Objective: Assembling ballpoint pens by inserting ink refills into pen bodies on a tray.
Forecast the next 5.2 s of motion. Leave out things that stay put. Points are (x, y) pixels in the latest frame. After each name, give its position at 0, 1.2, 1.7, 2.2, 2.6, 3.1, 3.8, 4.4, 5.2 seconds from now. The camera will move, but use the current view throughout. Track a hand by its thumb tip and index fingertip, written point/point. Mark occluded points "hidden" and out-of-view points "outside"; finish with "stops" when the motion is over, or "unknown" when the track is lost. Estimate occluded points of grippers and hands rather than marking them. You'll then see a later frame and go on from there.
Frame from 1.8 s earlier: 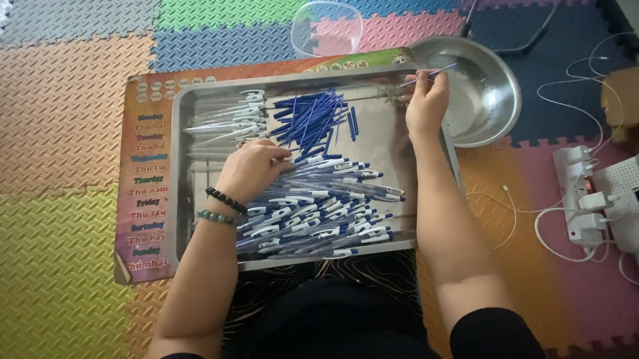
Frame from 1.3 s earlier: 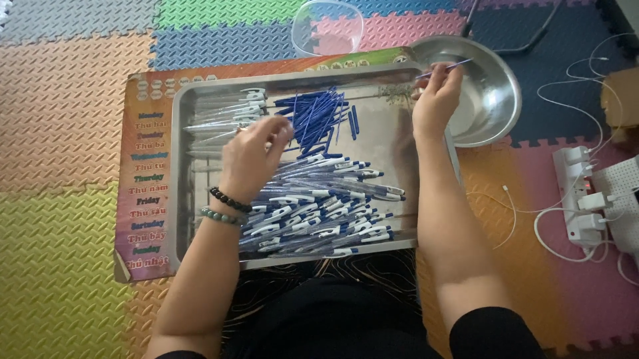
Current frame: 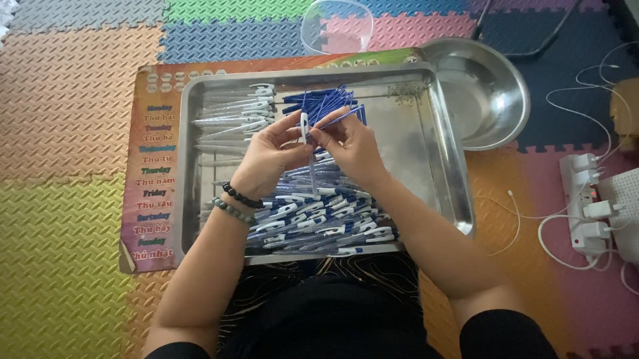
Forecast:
thin blue ink refill: (337, 119) (342, 104) hidden hidden hidden hidden (361, 98) (436, 67) (443, 76)
clear pen with white clip: (309, 150) (311, 151) (317, 166) (318, 176) (315, 174) (299, 148) (259, 153) (229, 127) hidden
left hand: (309, 150)/(300, 111) (311, 149)/(307, 115) (316, 166)/(322, 136) (318, 175)/(328, 144) (317, 162)/(326, 133) (294, 135)/(304, 134) (263, 124)/(259, 93) (242, 130)/(249, 125) (301, 162)/(304, 158)
right hand: (316, 134)/(320, 126) (325, 116)/(342, 103) (325, 113)/(325, 126) (353, 93)/(344, 96) (343, 105)/(345, 93) (322, 128)/(310, 133) (347, 107)/(366, 98) (422, 68)/(421, 70) (433, 73)/(434, 75)

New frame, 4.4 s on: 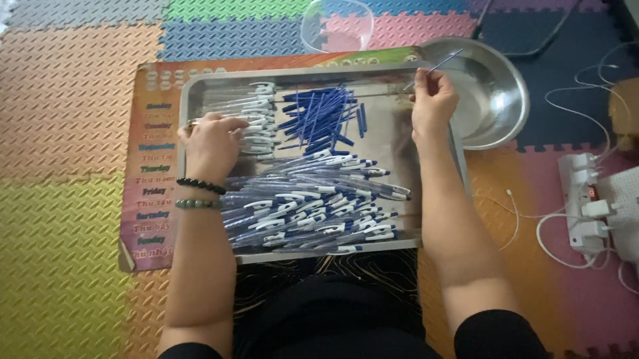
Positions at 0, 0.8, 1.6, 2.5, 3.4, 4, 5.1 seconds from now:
thin blue ink refill: (434, 69) (441, 78) (356, 101) (344, 118) (341, 123) (346, 102) hidden
clear pen with white clip: hidden (286, 162) (286, 123) (309, 146) (309, 148) (296, 144) (311, 168)
left hand: (241, 130)/(248, 125) (300, 163)/(303, 158) (285, 126)/(289, 102) (306, 145)/(307, 118) (305, 144)/(306, 117) (296, 138)/(296, 116) (310, 164)/(320, 141)
right hand: (420, 69)/(420, 72) (431, 75)/(432, 77) (344, 100)/(341, 99) (318, 130)/(324, 124) (316, 135)/(321, 128) (324, 121)/(335, 96) (355, 95)/(347, 100)

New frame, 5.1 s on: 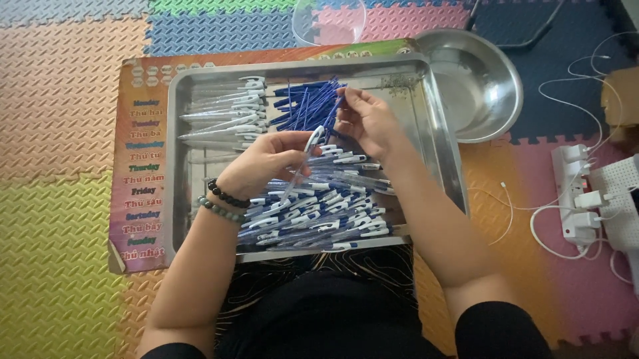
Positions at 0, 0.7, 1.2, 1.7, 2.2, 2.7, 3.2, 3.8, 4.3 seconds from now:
thin blue ink refill: hidden hidden (332, 99) (332, 113) (312, 139) (377, 90) (415, 75) (391, 79) (365, 85)
clear pen with white clip: (305, 162) (300, 166) (299, 156) (278, 147) (273, 136) (223, 97) (221, 112) hidden hidden
clear pen with white clip: hidden hidden hidden hidden hidden hidden hidden (296, 155) (293, 140)
left hand: (304, 157)/(314, 134) (299, 157)/(310, 125) (300, 146)/(309, 122) (284, 133)/(299, 121) (280, 119)/(290, 132) (226, 102)/(225, 93) (234, 118)/(235, 108) (309, 154)/(315, 148) (296, 139)/(307, 126)
right hand: (349, 87)/(340, 92) (349, 87)/(343, 94) (327, 110)/(320, 116) (337, 104)/(331, 111) (315, 126)/(309, 132) (399, 71)/(385, 74) (433, 61)/(422, 57) (404, 66)/(395, 70) (352, 90)/(356, 80)

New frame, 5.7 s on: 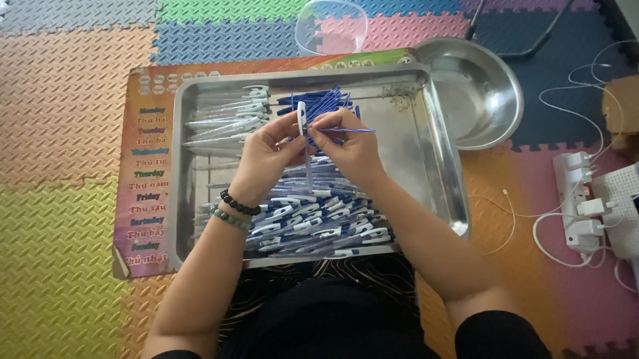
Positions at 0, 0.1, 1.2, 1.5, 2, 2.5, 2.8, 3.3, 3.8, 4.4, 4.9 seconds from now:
thin blue ink refill: (343, 130) (343, 129) hidden hidden hidden hidden hidden (333, 119) (321, 135) (323, 134) (421, 72)
clear pen with white clip: (306, 144) (305, 143) (307, 153) (310, 161) (303, 167) (295, 163) (284, 155) (278, 154) (283, 141) (276, 131) (212, 99)
left hand: (302, 141)/(299, 112) (303, 141)/(299, 112) (307, 150)/(309, 127) (310, 160)/(316, 136) (306, 163)/(310, 132) (297, 147)/(304, 136) (293, 138)/(301, 136) (289, 136)/(297, 134) (287, 129)/(295, 142) (269, 125)/(292, 128) (224, 107)/(210, 81)
right hand: (308, 135)/(314, 128) (308, 136)/(313, 129) (328, 102)/(319, 117) (328, 109)/(329, 118) (335, 108)/(335, 113) (316, 127)/(305, 138) (322, 130)/(314, 125) (332, 113)/(320, 118) (322, 124)/(317, 139) (318, 140)/(311, 139) (407, 85)/(410, 80)

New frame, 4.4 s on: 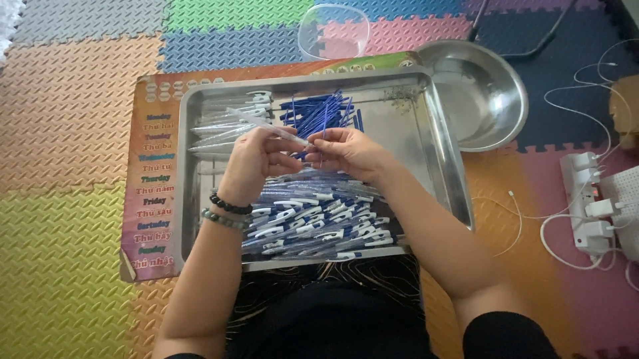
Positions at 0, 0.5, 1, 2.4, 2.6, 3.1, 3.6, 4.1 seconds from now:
thin blue ink refill: (324, 135) (422, 71) (425, 65) hidden (362, 95) (352, 118) (348, 125) (348, 127)
clear pen with white clip: (278, 132) (214, 101) (234, 117) hidden hidden hidden hidden hidden
clear pen with white clip: hidden hidden hidden (307, 163) (297, 140) (306, 139) (309, 144) (311, 145)
left hand: (270, 126)/(293, 129) (226, 108)/(212, 84) (259, 118)/(248, 99) (320, 161)/(322, 157) (297, 137)/(304, 129) (302, 137)/(303, 116) (308, 140)/(307, 118) (311, 141)/(306, 118)
right hand: (319, 141)/(312, 139) (409, 84)/(412, 80) (408, 76)/(410, 72) (331, 153)/(337, 152) (353, 95)/(334, 110) (323, 128)/(327, 121) (316, 136)/(323, 129) (315, 135)/(324, 130)

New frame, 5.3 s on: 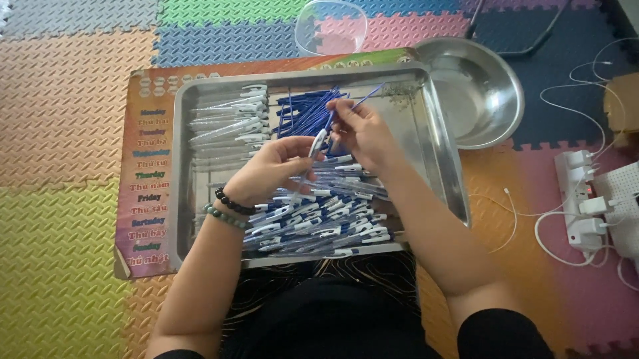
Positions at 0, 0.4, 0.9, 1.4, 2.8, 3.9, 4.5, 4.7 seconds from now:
thin blue ink refill: (359, 103) (364, 103) hidden hidden (444, 71) (357, 101) (372, 90) (363, 103)
clear pen with white clip: (309, 162) (303, 174) (302, 175) (304, 177) (230, 107) hidden hidden hidden
clear pen with white clip: hidden hidden hidden hidden hidden (300, 161) (308, 133) (312, 137)
blue pen plunger: (330, 119) (337, 116) (357, 120) (379, 124) (379, 124) hidden hidden hidden
left hand: (309, 162)/(318, 141) (305, 172)/(318, 140) (304, 169)/(315, 133) (303, 170)/(315, 134) (241, 118)/(241, 102) (309, 163)/(316, 164) (304, 136)/(308, 119) (307, 139)/(314, 126)
right hand: (339, 99)/(335, 107) (345, 96)/(337, 106) (325, 109)/(321, 123) (319, 119)/(316, 135) (436, 69)/(434, 72) (357, 109)/(352, 108) (350, 104)/(351, 99) (338, 113)/(342, 111)

